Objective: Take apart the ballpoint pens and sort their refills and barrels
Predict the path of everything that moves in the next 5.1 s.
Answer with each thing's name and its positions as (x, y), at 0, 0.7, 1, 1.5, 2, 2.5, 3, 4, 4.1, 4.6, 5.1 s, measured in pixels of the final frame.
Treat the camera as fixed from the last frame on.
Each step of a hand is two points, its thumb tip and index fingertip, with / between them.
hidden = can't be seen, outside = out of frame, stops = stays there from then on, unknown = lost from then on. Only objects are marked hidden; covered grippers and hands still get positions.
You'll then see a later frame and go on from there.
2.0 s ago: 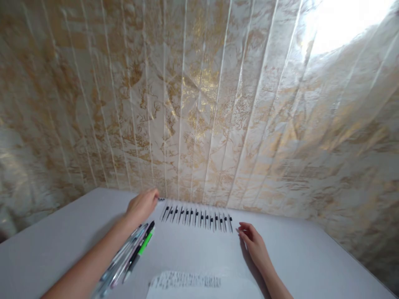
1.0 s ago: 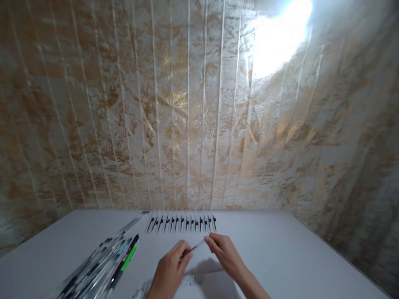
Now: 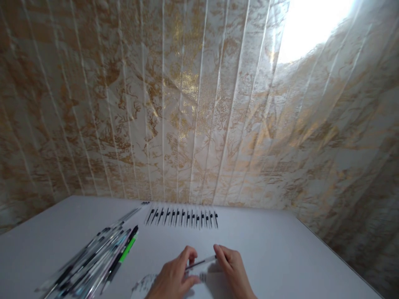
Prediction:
clear pen barrel: (199, 262) (202, 257) (201, 257) (200, 258) (197, 264) (197, 258) (194, 255) (196, 267) (195, 267) (195, 269) (184, 264)
black ink refill: hidden hidden hidden hidden (199, 263) (202, 255) (233, 232) (227, 222) (227, 222) (222, 221) (221, 220)
small black pen cap: (216, 257) (217, 252) (216, 249) (214, 252) (219, 239) hidden hidden hidden hidden hidden hidden
left hand: (197, 274)/(198, 269) (188, 262)/(190, 270) (191, 264)/(192, 265) (186, 269)/(195, 262) (196, 258)/(195, 279) (200, 259)/(201, 266) (197, 260)/(193, 273) (199, 263)/(199, 271) (199, 263)/(198, 272) (201, 268)/(198, 273) (184, 249)/(186, 240)
right hand: (214, 246)/(223, 263) (216, 242)/(225, 258) (216, 244)/(220, 257) (213, 244)/(220, 258) (221, 238)/(222, 246) (210, 245)/(204, 250) (243, 223)/(239, 231) (219, 211)/(224, 217) (220, 212)/(222, 214) (217, 211)/(218, 210) (190, 265)/(186, 260)

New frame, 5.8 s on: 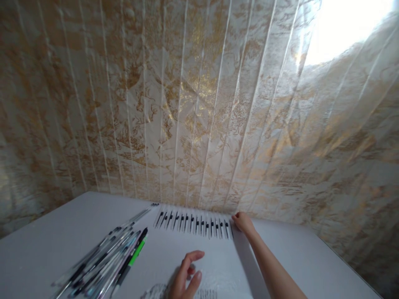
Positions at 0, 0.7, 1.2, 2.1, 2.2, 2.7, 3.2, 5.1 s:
clear pen barrel: (140, 215) (140, 215) (140, 215) (140, 215) (140, 215) (140, 215) (140, 215) (204, 295)
left hand: (198, 271)/(200, 257) (198, 274)/(201, 259) (198, 275)/(201, 260) (198, 275)/(201, 260) (198, 275)/(201, 260) (198, 275)/(201, 261) (196, 271)/(200, 256) (190, 295)/outside
right hand: (231, 218)/(233, 215) (240, 228)/(233, 219) (237, 230)/(234, 226) (236, 226)/(232, 222) (237, 226)/(232, 222) (237, 225)/(232, 219) (238, 225)/(233, 222) (219, 279)/outside

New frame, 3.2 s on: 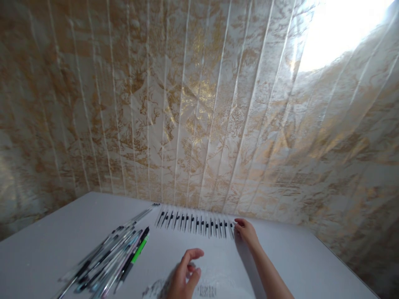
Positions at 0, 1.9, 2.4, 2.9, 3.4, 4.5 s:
clear pen barrel: (142, 215) (205, 291) (207, 286) (206, 284) (204, 289) (201, 285)
black ink refill: hidden hidden hidden hidden (202, 288) (205, 281)
small black pen cap: hidden (220, 287) (221, 283) (221, 281) (221, 278) hidden
left hand: (197, 267)/(200, 253) (191, 291)/(194, 298) (191, 287)/(195, 296) (190, 287)/(193, 298) (204, 283)/outside (200, 287)/(198, 296)
right hand: (237, 225)/(233, 222) (219, 274)/(227, 296) (220, 269)/(228, 292) (219, 269)/(228, 289) (220, 275)/(226, 289) (215, 272)/(207, 273)

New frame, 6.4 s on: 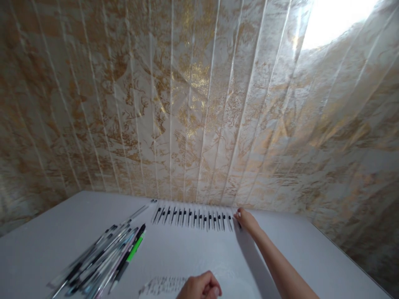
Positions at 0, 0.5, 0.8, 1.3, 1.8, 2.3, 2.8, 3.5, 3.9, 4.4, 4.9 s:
clear pen barrel: hidden (205, 276) (197, 262) (208, 253) (236, 218) (237, 224) stops
right hand: (234, 214)/(236, 214) (234, 214)/(232, 214) (238, 215)/(233, 214) (213, 244)/(215, 248) (232, 210)/(234, 208) (241, 218)/(237, 214) (239, 222)/(236, 212) (240, 223)/(237, 214) (240, 222)/(239, 215) (250, 237)/(248, 231) (251, 237)/(250, 231)

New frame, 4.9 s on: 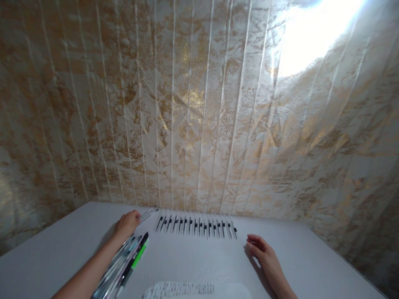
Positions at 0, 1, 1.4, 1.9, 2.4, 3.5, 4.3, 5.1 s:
translucent pen barrel: (143, 217) (203, 268) (204, 269) (206, 272) (205, 270) (198, 262) (211, 264) (244, 227)
left hand: (143, 215)/(142, 216) (192, 278)/(195, 276) (190, 269)/(190, 285) (193, 278)/(195, 275) (192, 280)/(194, 279) (192, 265)/(192, 266) (204, 278)/(202, 297) (203, 280)/(205, 291)
right hand: (249, 243)/(248, 238) (221, 256)/(229, 274) (222, 257)/(229, 273) (226, 252)/(235, 272) (225, 253)/(232, 269) (217, 262)/(210, 258) (226, 241)/(220, 253) (244, 227)/(243, 230)

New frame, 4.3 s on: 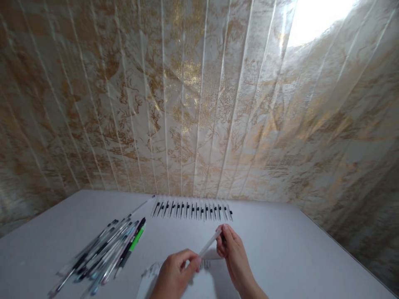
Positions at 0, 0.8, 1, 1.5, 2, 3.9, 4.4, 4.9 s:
translucent pen barrel: (208, 244) (240, 210) (238, 212) (235, 211) stops
left hand: (201, 257)/(199, 273) (200, 258)/(202, 268) (200, 260)/(202, 269) (197, 257)/(200, 263) (193, 258)/(199, 249) unknown
right hand: (223, 224)/(217, 234) (240, 210)/(239, 213) (237, 209)/(236, 208) (235, 207)/(233, 206) (234, 206)/(233, 205) (240, 206)/(235, 206) (241, 211)/(235, 205) (241, 211)/(235, 205)

